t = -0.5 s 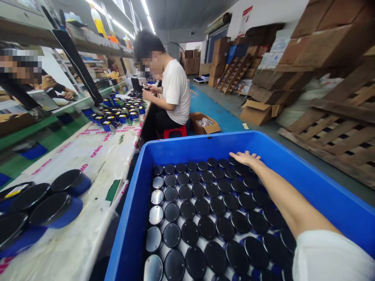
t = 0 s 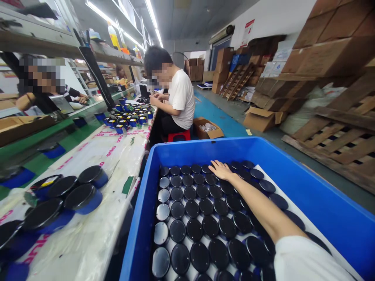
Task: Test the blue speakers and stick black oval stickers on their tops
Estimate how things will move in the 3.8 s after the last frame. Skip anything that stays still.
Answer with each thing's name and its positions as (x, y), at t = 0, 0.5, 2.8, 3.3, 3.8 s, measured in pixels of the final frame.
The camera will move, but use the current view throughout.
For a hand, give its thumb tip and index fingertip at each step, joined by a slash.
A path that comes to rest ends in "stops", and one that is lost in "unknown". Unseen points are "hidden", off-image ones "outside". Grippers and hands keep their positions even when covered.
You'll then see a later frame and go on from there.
right hand: (211, 167)/(212, 162) (101, 217)/(107, 212) unknown

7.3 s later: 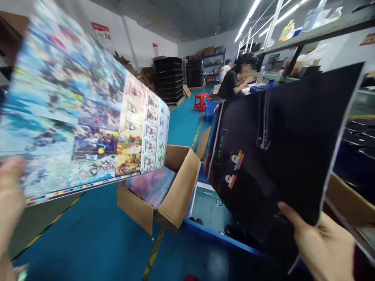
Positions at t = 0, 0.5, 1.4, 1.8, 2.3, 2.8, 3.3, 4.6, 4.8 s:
colorful character-card printed sheet: hidden hidden (248, 257) outside outside outside outside outside outside
dark purple printed sheet: (275, 156) (180, 173) (167, 195) (167, 195) (167, 195) hidden hidden hidden hidden
right hand: (280, 203)/(280, 206) (202, 181)/(203, 181) outside outside outside outside outside outside outside

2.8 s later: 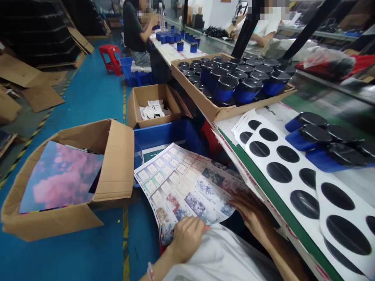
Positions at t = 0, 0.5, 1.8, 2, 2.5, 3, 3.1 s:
colorful character-card printed sheet: (187, 190) (206, 187) (194, 175) (195, 177) (191, 176) stops
left hand: (205, 223)/(200, 230) (195, 221)/(190, 229) (208, 235)/(207, 220) (210, 231)/(208, 216) (209, 213)/(208, 201) (192, 204)/(181, 197) (193, 209)/(178, 210)
right hand: (239, 209)/(228, 206) (238, 239)/(236, 240) (215, 212)/(218, 212) (214, 210)/(221, 214) (222, 211)/(219, 198) (224, 198)/(225, 196) (226, 202)/(226, 196)

